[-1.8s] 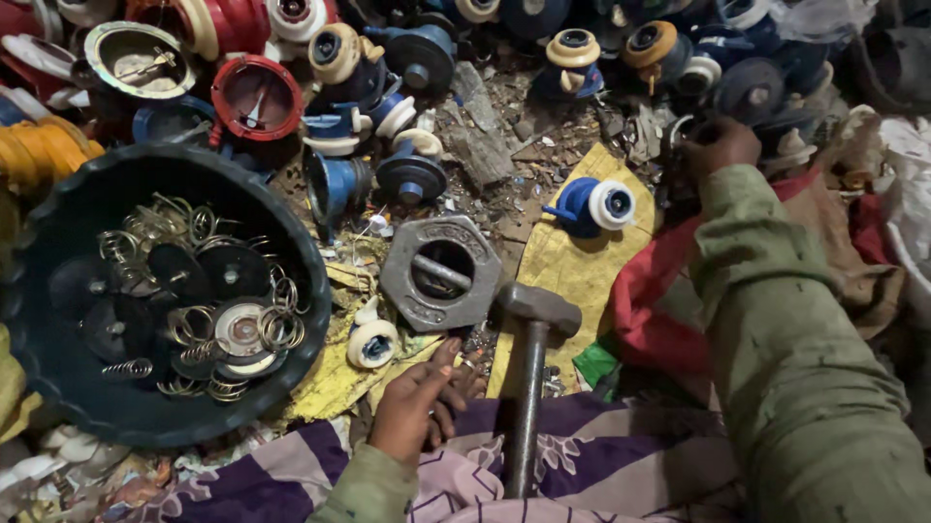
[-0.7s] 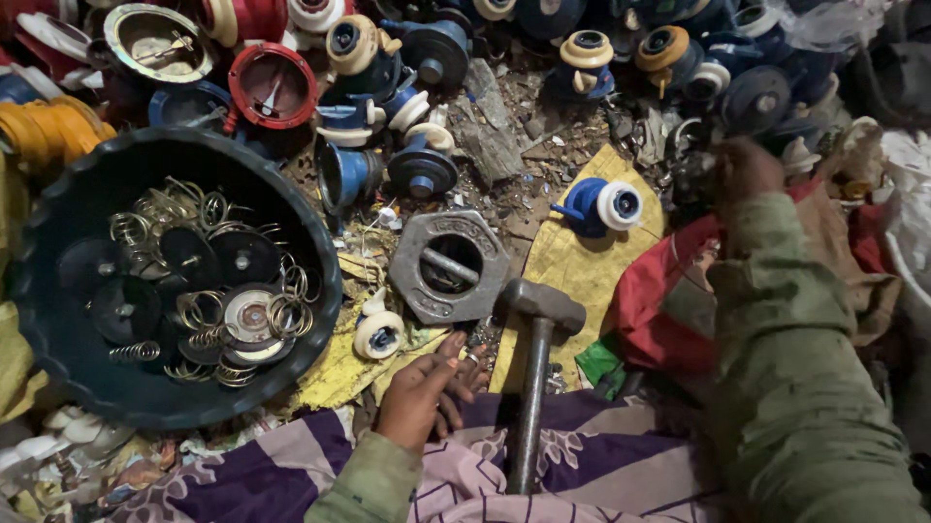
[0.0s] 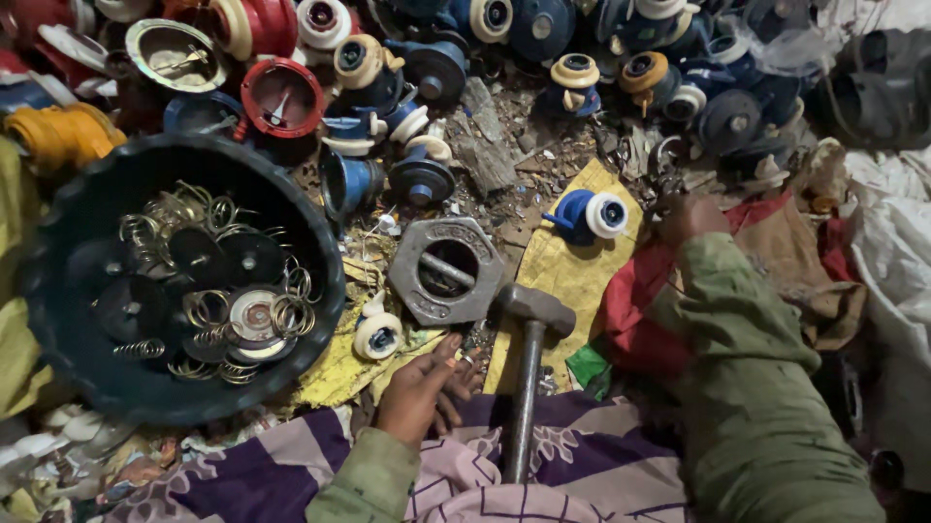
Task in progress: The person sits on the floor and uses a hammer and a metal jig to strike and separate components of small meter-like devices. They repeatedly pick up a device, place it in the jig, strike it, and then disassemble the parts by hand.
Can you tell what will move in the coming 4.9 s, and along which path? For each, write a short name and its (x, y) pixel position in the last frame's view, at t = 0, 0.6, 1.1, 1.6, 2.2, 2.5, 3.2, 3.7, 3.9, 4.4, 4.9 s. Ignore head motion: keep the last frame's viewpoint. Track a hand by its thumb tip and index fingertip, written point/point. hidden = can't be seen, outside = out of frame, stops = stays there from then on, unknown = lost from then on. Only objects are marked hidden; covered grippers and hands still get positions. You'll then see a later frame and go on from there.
small blue fragment: hidden hidden (434, 393) (437, 390) (432, 398) (434, 398) (428, 404) outside outside outside hidden
left hand: (449, 362)/(460, 362) (451, 348)/(469, 363) (440, 351)/(452, 364) (439, 349)/(451, 369) (446, 355)/(465, 355) (446, 354)/(465, 355) (441, 359)/(452, 367) outside/(428, 506) outside outside outside
right hand: (655, 223)/(655, 209) (650, 238)/(632, 227) (526, 313)/(517, 298) (646, 246)/(654, 232) (714, 276)/(717, 265) (693, 269)/(699, 264) (723, 247)/(727, 247) outside outside outside outside

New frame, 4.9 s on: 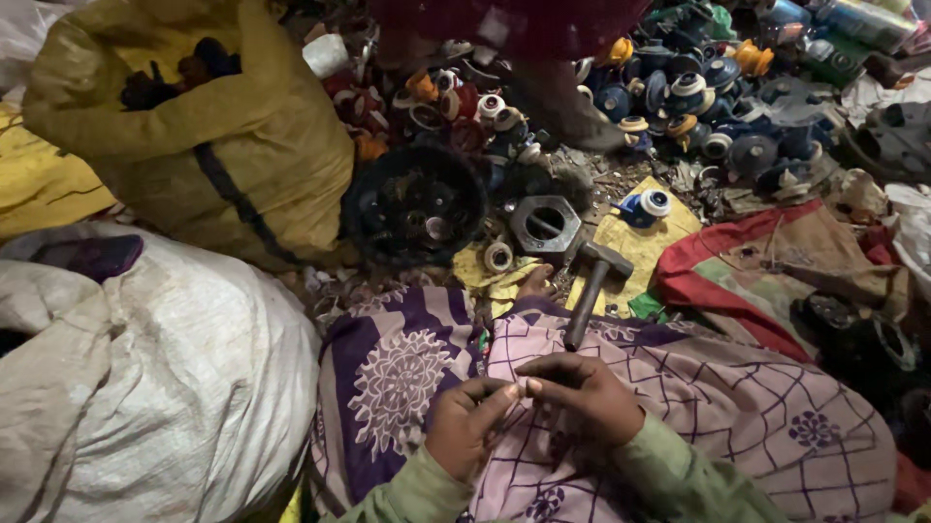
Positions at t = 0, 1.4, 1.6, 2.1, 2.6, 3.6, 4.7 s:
cream and blue regulator valve head: (498, 257) (498, 257) (498, 257) (498, 257) (509, 255) (571, 242) (577, 243)
left hand: (509, 391)/(520, 397) (161, 74)/(132, 84) (256, 121)/(274, 119) (496, 256)/(492, 252) (511, 262)/(501, 247) (549, 238)/(553, 245) (556, 259)/(556, 252)
right hand: (536, 387)/(522, 373) (637, 300)/(651, 287) (630, 302)/(642, 292) (623, 287)/(641, 270) (589, 257)/(605, 240) (585, 246)/(579, 229) (579, 245)/(581, 227)

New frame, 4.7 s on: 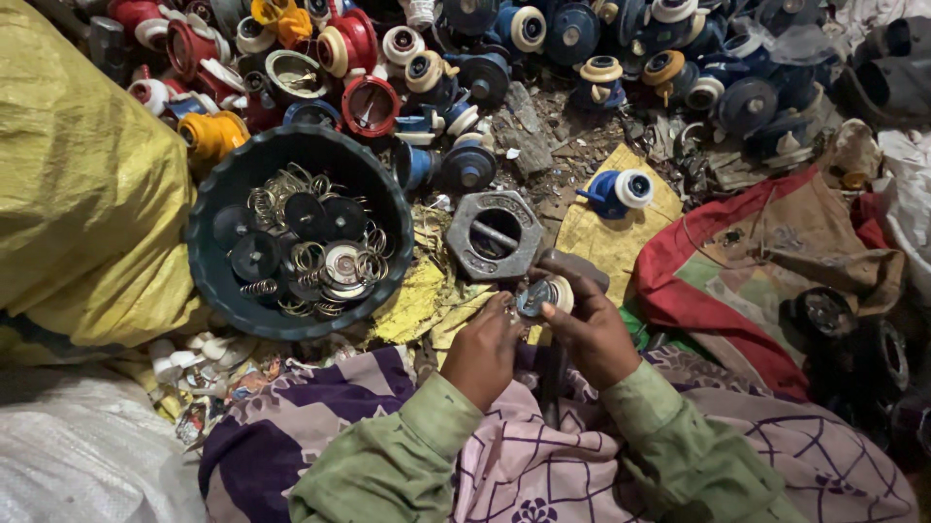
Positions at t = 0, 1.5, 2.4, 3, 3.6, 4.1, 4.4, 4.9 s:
cream and blue regulator valve head: (544, 298) (463, 244) (582, 310) (588, 301) (577, 298) (570, 297) (581, 288) (588, 304)
left hand: (516, 325)/(513, 308) (462, 284)/(474, 291) (507, 296)/(498, 265) (508, 283)/(507, 272) (571, 332)/(550, 303) (561, 312)/(543, 296) (565, 314)/(562, 336) (591, 336)/(586, 357)
right hand: (548, 306)/(545, 265) (559, 290)/(541, 287) (621, 268)/(574, 280) (631, 270)/(584, 272) (607, 268)/(575, 267) (596, 273)/(568, 281) (596, 279)/(578, 258) (606, 296)/(613, 271)

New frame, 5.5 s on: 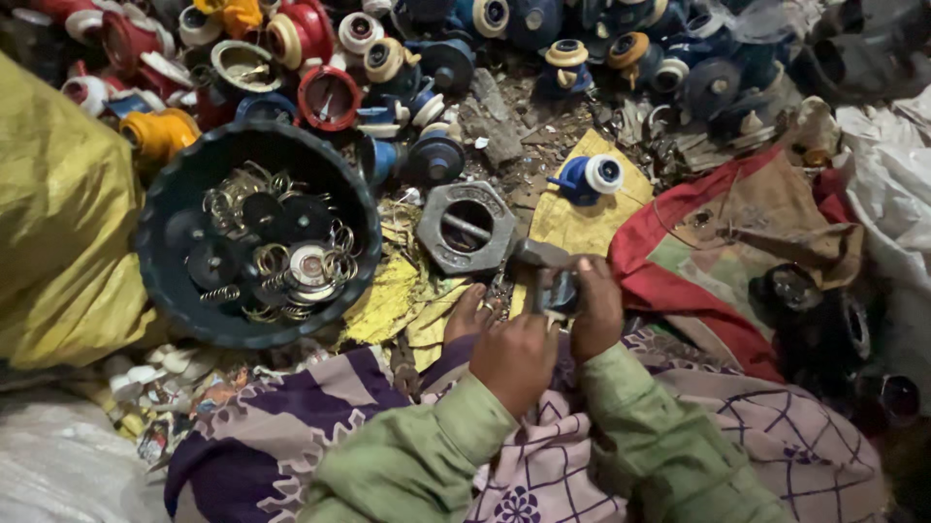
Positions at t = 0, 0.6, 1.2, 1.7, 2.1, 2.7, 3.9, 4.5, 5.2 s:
cream and blue regulator valve head: (560, 292) (557, 295) (568, 288) (577, 281) (571, 285) (568, 293) (574, 295) (572, 306) (508, 290)
left hand: (557, 334)/(542, 342) (560, 328)/(581, 353) (562, 321)/(567, 338) (552, 318)/(559, 336) (561, 328)/(546, 325) (565, 334)/(552, 346) (517, 292)/(511, 291) (546, 329)/(533, 262) (527, 313)/(505, 258)
right hand: (580, 274)/(578, 259) (590, 264)/(558, 267) (603, 261)/(569, 259) (607, 260)/(572, 252) (603, 262)/(569, 255) (590, 269)/(565, 265) (599, 271)/(559, 257) (599, 260)/(540, 261) (561, 260)/(534, 280)

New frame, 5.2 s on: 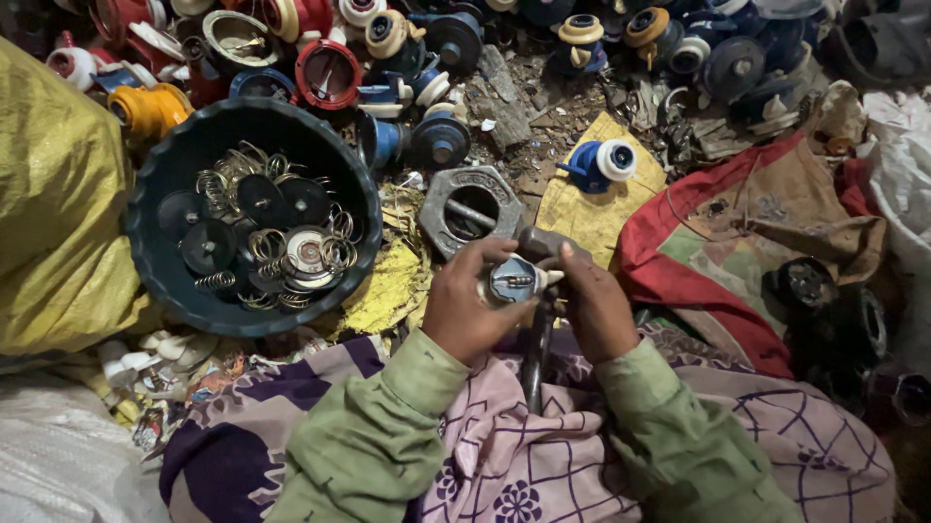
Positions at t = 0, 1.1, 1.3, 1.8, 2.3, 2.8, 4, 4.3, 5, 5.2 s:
cream and blue regulator valve head: (515, 280) (520, 285) (521, 287) (522, 291) (522, 281) (523, 286) (518, 267) (519, 268) (548, 265) (553, 278)
left hand: (535, 306)/(513, 248) (526, 309)/(516, 261) (526, 310)/(517, 264) (529, 315)/(522, 259) (545, 303)/(512, 269) (535, 290)/(515, 264) (527, 292)/(496, 223) (528, 295)/(494, 216) (417, 343)/(390, 350) (422, 393)/(411, 387)
right hand: (571, 250)/(542, 271) (549, 262)/(537, 273) (551, 263)/(536, 268) (549, 264)/(535, 277) (563, 255)/(550, 264) (563, 255)/(558, 274) (558, 259)/(549, 280) (555, 256)/(541, 268) (575, 259)/(554, 248) (568, 276)/(551, 260)

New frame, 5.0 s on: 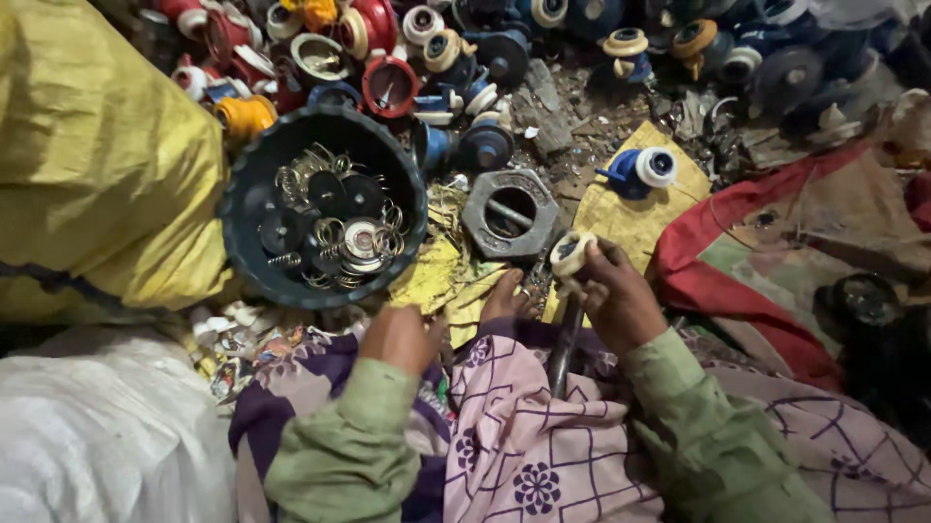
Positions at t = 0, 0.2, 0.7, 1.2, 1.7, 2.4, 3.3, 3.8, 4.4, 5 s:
cream and blue regulator valve head: (572, 254) (574, 266) (560, 280) (583, 305) (595, 314) (581, 272) (523, 287) (485, 212) (465, 199) (516, 210)
red-handled pliers: hidden (437, 339) (433, 332) (381, 344) (303, 362) (480, 435) (469, 378) (457, 277) (429, 267) (483, 255)
left hand: (447, 319)/(424, 324) (450, 367)/(441, 363) (464, 359)/(437, 348) (423, 379)/(415, 372) (305, 372)/(314, 365) (450, 437)/(490, 413) (491, 416)/(470, 394) (455, 314)/(421, 267) (452, 297)/(422, 258) (496, 296)/(505, 276)
right hand: (597, 249)/(579, 239) (588, 264)/(574, 250) (598, 274)/(571, 275) (623, 299)/(596, 290) (632, 302)/(599, 297) (601, 288)/(600, 254) (573, 290)/(572, 259) (585, 271)/(588, 262) (585, 272)/(592, 263) (577, 278)/(588, 269)

